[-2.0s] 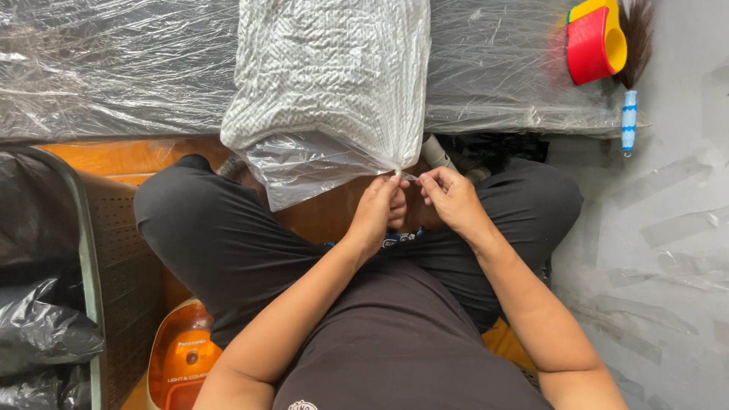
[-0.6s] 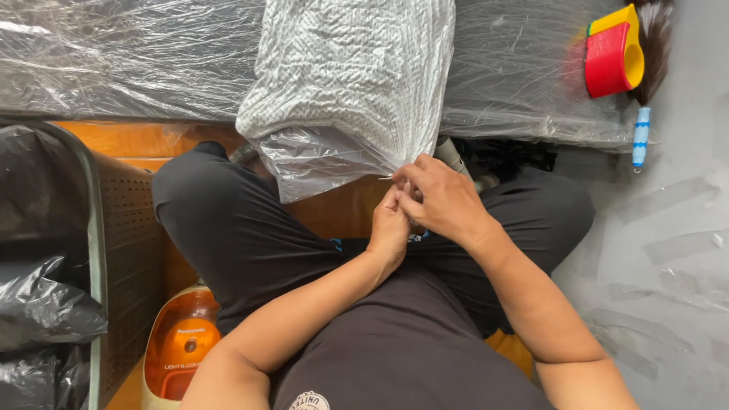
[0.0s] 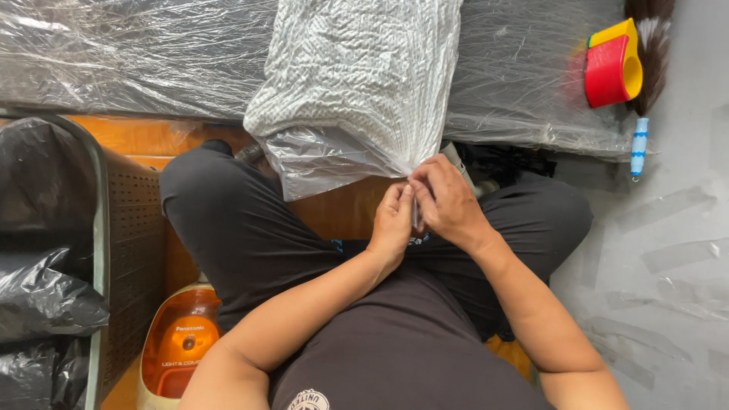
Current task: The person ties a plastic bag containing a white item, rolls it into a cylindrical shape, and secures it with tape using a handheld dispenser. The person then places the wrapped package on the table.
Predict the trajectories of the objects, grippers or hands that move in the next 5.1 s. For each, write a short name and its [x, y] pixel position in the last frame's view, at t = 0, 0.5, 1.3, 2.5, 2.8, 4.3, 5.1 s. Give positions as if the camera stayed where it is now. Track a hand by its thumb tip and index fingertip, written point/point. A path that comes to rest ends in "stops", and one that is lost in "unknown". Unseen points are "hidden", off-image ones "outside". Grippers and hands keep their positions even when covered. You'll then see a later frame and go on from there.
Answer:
white pillow in clear plastic bag: [360, 59] [366, 50] [374, 22] outside outside outside outside
left hand: [408, 188]/[421, 192] [413, 184]/[412, 185] [406, 168]/[408, 165] [296, 117]/[317, 78] [300, 82]/[332, 60] [383, 52]/[425, 3] [397, 47]/[403, 0]
right hand: [410, 182]/[413, 179] [429, 174]/[429, 171] [418, 178]/[414, 170] [471, 101]/[482, 84] [501, 82]/[494, 66] [492, 50]/[503, 24] [439, 68]/outside

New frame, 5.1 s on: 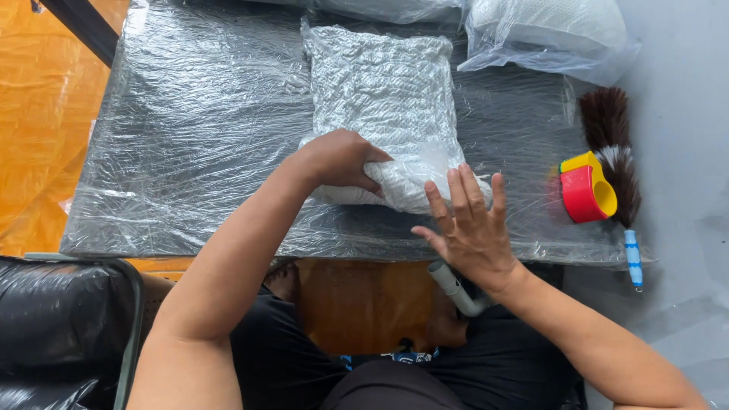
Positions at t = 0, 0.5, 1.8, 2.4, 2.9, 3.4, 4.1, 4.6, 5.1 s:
white pillow in clear plastic bag: [387, 123] [382, 119] [385, 114] [385, 112] [393, 126] [386, 193] [389, 183] [390, 166] [391, 161]
left hand: [385, 202]/[389, 165] [380, 188]/[384, 164] [385, 189]/[389, 127] [389, 180]/[390, 130] [414, 183]/[419, 135] [394, 265]/[400, 204] [395, 224]/[385, 193] [393, 162]/[375, 163] [405, 210]/[399, 131]
right hand: [419, 221]/[425, 182] [407, 203]/[421, 153] [414, 150]/[417, 138] [419, 195]/[425, 114] [446, 198]/[459, 129] [439, 270]/[441, 202] [433, 236]/[424, 186] [433, 180]/[412, 167] [428, 172]/[408, 167]

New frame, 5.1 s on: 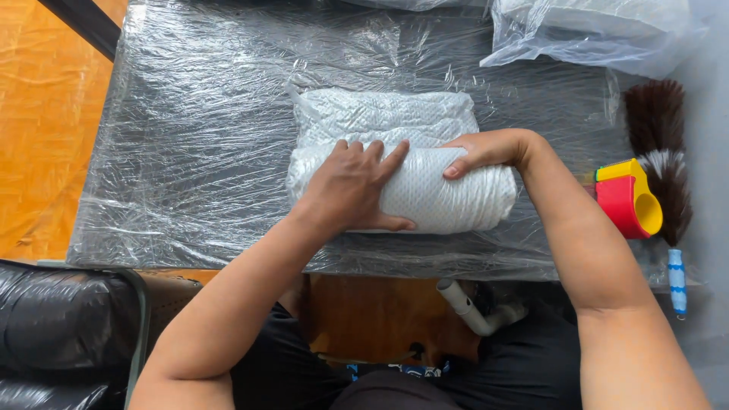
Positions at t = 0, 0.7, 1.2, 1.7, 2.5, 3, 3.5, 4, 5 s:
white pillow in clear plastic bag: [399, 173] [396, 156] [403, 139] [406, 111] [402, 130] [403, 193] [403, 218] [405, 217] [438, 195]
left hand: [412, 231]/[408, 142] [407, 177]/[398, 123] [415, 118]/[404, 67] [413, 54]/[394, 70] [419, 95]/[388, 72] [411, 262]/[393, 166] [416, 284]/[396, 213] [397, 293]/[388, 216] [421, 255]/[437, 173]
right hand: [440, 187]/[420, 177] [404, 179]/[416, 111] [422, 91]/[426, 89] [412, 47]/[433, 76] [414, 68]/[428, 83] [415, 236]/[447, 172] [424, 279]/[446, 203] [421, 285]/[443, 217] [451, 242]/[476, 205]

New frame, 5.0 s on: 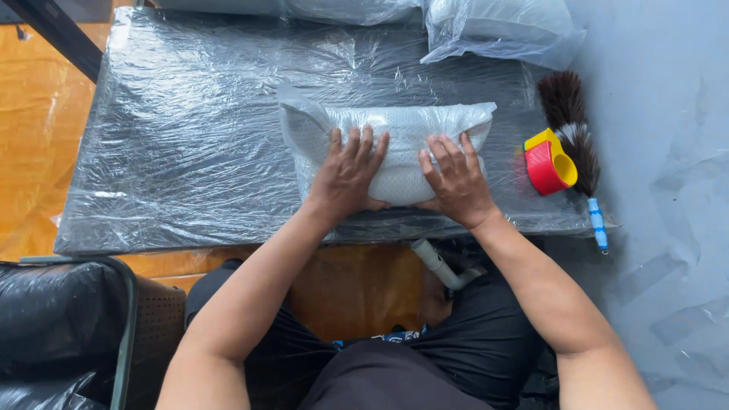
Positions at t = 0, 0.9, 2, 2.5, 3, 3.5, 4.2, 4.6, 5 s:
white pillow in clear plastic bag: [391, 155] [390, 161] [392, 162] [387, 166] [376, 166] [371, 169] [378, 169] [377, 166] [381, 160]
red and yellow tape dispenser: [549, 163] [549, 163] [571, 140] [562, 102] [469, 121] [408, 147] [404, 151] [392, 160] [395, 180]
left hand: [384, 211]/[387, 134] [381, 213]/[404, 152] [381, 212]/[403, 165] [378, 187]/[402, 163] [382, 185]/[400, 162] [384, 184]/[399, 165] [377, 186]/[385, 158] [374, 180]/[381, 155] [382, 190]/[385, 147]
right hand: [408, 196]/[420, 155] [412, 197]/[420, 161] [566, 144]/[580, 152] [600, 81]/[580, 84] [496, 92]/[481, 108] [412, 121]/[413, 138] [399, 141]/[405, 151] [381, 156]/[392, 165] [391, 186]/[398, 184]

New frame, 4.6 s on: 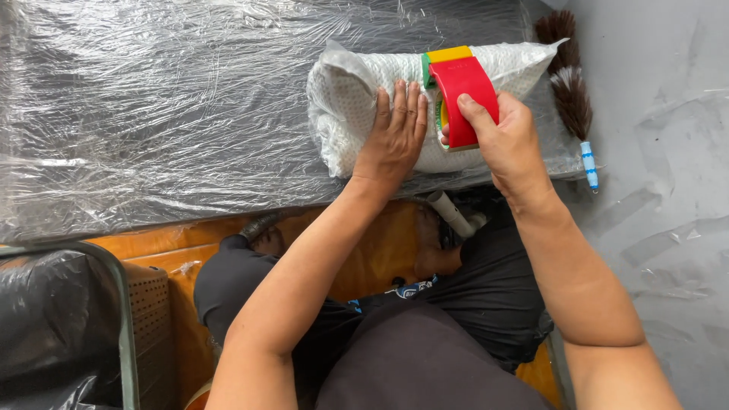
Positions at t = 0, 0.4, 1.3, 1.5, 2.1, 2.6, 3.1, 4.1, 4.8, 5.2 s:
white pillow in clear plastic bag: [419, 109] [416, 104] [422, 101] [422, 109] [433, 122] [434, 132] [443, 131] [432, 117] [440, 115] [443, 121]
red and yellow tape dispenser: [461, 99] [463, 122] [462, 232] [447, 229] [444, 238] [448, 229] [454, 230] [464, 258] [466, 206] [480, 260]
left hand: [414, 127]/[425, 96] [414, 138]/[422, 88] [422, 160]/[421, 74] [421, 156]/[427, 85] [438, 199]/[437, 123] [435, 185]/[435, 136] [441, 167]/[441, 137] [428, 188]/[433, 105] [441, 162]/[437, 109] [472, 163]/[461, 88]
right hand: [453, 95]/[458, 106] [463, 129]/[462, 128] [464, 255]/[458, 246] [447, 250]/[443, 243] [441, 251]/[434, 252] [442, 231]/[437, 236] [445, 215]/[438, 227] [459, 255]/[459, 259] [457, 184]/[445, 205] [483, 252]/[469, 259]

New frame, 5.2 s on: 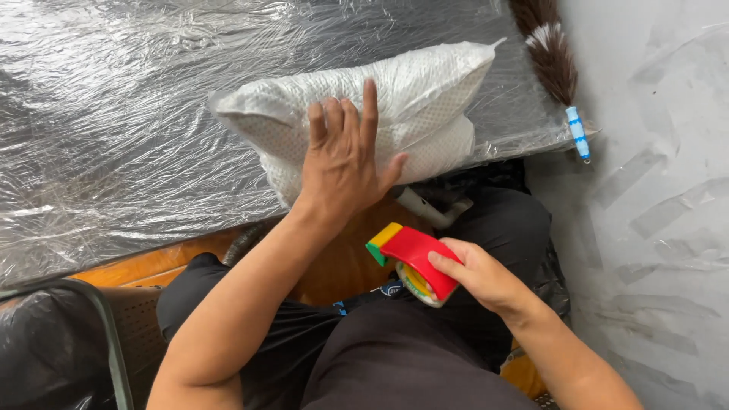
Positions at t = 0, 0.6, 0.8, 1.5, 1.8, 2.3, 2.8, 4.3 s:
white pillow in clear plastic bag: [359, 123] [362, 127] [363, 132] [358, 139] [360, 140] [356, 141] [353, 130] [349, 119]
red and yellow tape dispenser: [417, 263] [524, 242] [561, 209] [509, 98] [485, 96] [480, 104] [469, 103] [448, 238]
left hand: [403, 161]/[368, 86] [449, 161]/[471, 95] [455, 190]/[476, 104] [448, 153]/[472, 123] [450, 155]/[467, 127] [451, 178]/[441, 127] [446, 163]/[424, 104] [434, 182]/[420, 99]
right hand: [430, 252]/[422, 259] [558, 257]/[529, 246] [602, 222]/[568, 215] [535, 63]/[508, 83] [496, 51]/[483, 82] [488, 62]/[476, 92] [476, 86]/[469, 98] [460, 246]/[448, 243]

